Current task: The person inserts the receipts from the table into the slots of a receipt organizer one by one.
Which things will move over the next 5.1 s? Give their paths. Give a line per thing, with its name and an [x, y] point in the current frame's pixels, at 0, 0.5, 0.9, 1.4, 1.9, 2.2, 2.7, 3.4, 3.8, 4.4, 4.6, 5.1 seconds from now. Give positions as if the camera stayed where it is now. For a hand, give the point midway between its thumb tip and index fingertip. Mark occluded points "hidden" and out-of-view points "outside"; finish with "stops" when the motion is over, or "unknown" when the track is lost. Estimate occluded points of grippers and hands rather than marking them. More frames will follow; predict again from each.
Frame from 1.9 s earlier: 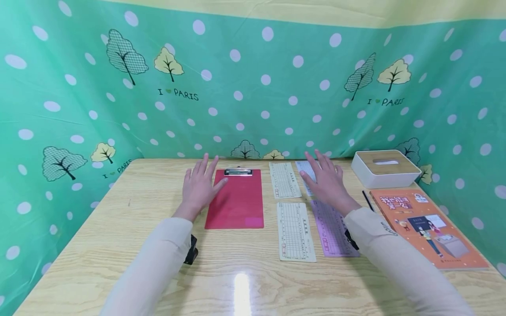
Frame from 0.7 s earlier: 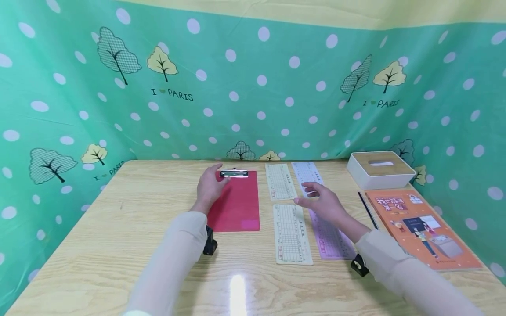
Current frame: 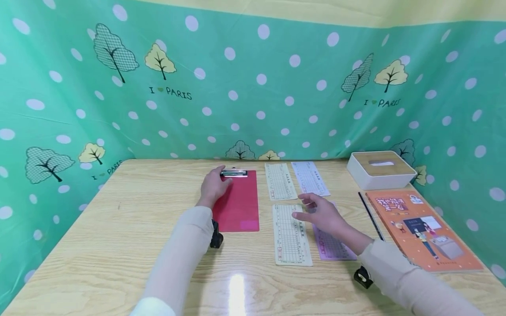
red clipboard: [232, 200] [232, 200] [232, 200] [235, 206] [237, 210] [234, 212] [231, 215] stops
cream paper receipt: [292, 234] [292, 234] [291, 235] [290, 237] [290, 237] [291, 238] [291, 235] [293, 234] [292, 233] [293, 231] [295, 230] [287, 217]
left hand: [223, 173] [225, 173] [224, 174] [223, 178] [223, 182] [223, 183] [224, 184] stops
right hand: [294, 206] [295, 214] [296, 217] [293, 220] [291, 220] [291, 221] [289, 219] [290, 220] [290, 220] [292, 219] [292, 218] [289, 206]

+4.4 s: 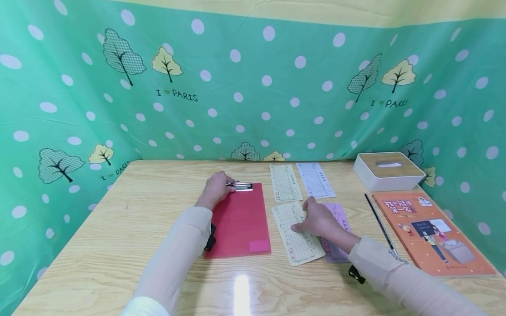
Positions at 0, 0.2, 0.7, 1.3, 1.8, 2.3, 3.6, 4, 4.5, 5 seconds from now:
red clipboard: [238, 218] [238, 218] [239, 218] [239, 219] [240, 219] [240, 219] [240, 226] [240, 229] stops
cream paper receipt: [298, 233] [300, 231] [292, 219] [254, 231] [253, 234] [253, 234] [252, 243] [254, 241] [245, 231] [245, 227]
left hand: [231, 188] [231, 188] [231, 187] [231, 187] [231, 187] [231, 190] [232, 195] [234, 198] stops
right hand: [297, 220] [297, 219] [294, 208] [255, 224] [253, 228] [252, 227] [251, 236] [256, 234] [253, 224] [259, 224]

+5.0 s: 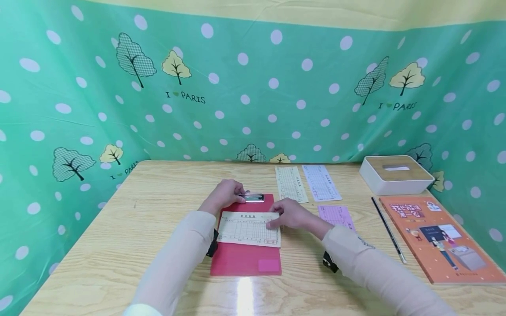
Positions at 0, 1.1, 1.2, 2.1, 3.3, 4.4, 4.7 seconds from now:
cream paper receipt: [250, 228] [249, 226] [248, 227] [247, 215] [247, 208] stops
right hand: [264, 225] [264, 223] [264, 223] [262, 213] [263, 205] [262, 200] [262, 199]

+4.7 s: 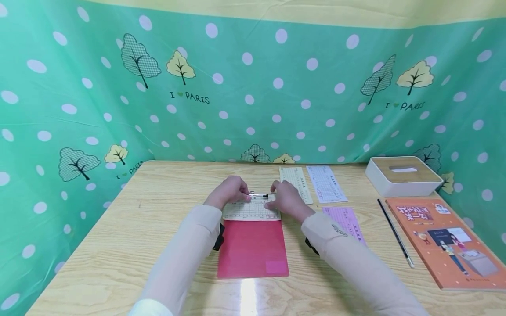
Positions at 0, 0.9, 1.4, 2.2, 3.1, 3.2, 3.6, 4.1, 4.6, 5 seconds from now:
right hand: [266, 200] [260, 216] [260, 217] [261, 217] [257, 215] [257, 215] [257, 214] [257, 214] [270, 215] [305, 206]

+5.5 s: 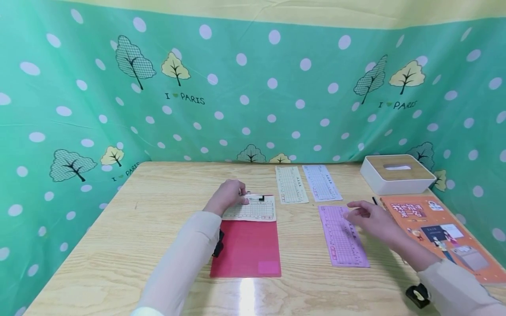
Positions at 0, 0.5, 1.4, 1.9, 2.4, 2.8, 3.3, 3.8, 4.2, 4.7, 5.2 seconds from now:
cream paper receipt: [247, 209] [248, 209] [248, 209] [248, 209] [248, 209] [249, 209] [248, 209] [248, 210] [243, 211] [250, 206] [254, 200]
pink paper receipt: [342, 235] [342, 235] [342, 238] [344, 237] [342, 239] [338, 233] [330, 227] [297, 219] [271, 230] [254, 236] [254, 224]
right hand: [346, 212] [345, 224] [344, 225] [344, 224] [345, 221] [352, 216] [341, 214] [314, 209] [287, 220] [269, 225] [271, 217]

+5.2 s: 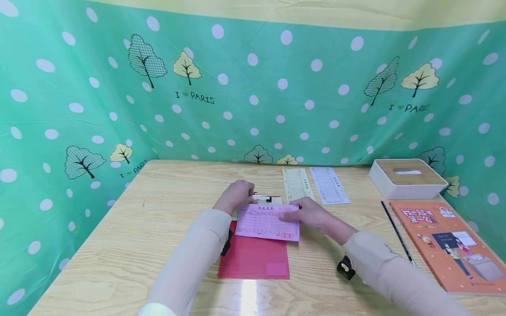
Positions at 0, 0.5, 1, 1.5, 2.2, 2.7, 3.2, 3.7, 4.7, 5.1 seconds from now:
pink paper receipt: [268, 221] [261, 223] [259, 220] [258, 219] [258, 216] [257, 213] stops
right hand: [278, 218] [272, 218] [267, 216] [269, 214] [269, 211] [269, 207] [269, 206] [269, 205] [276, 209] [276, 209]

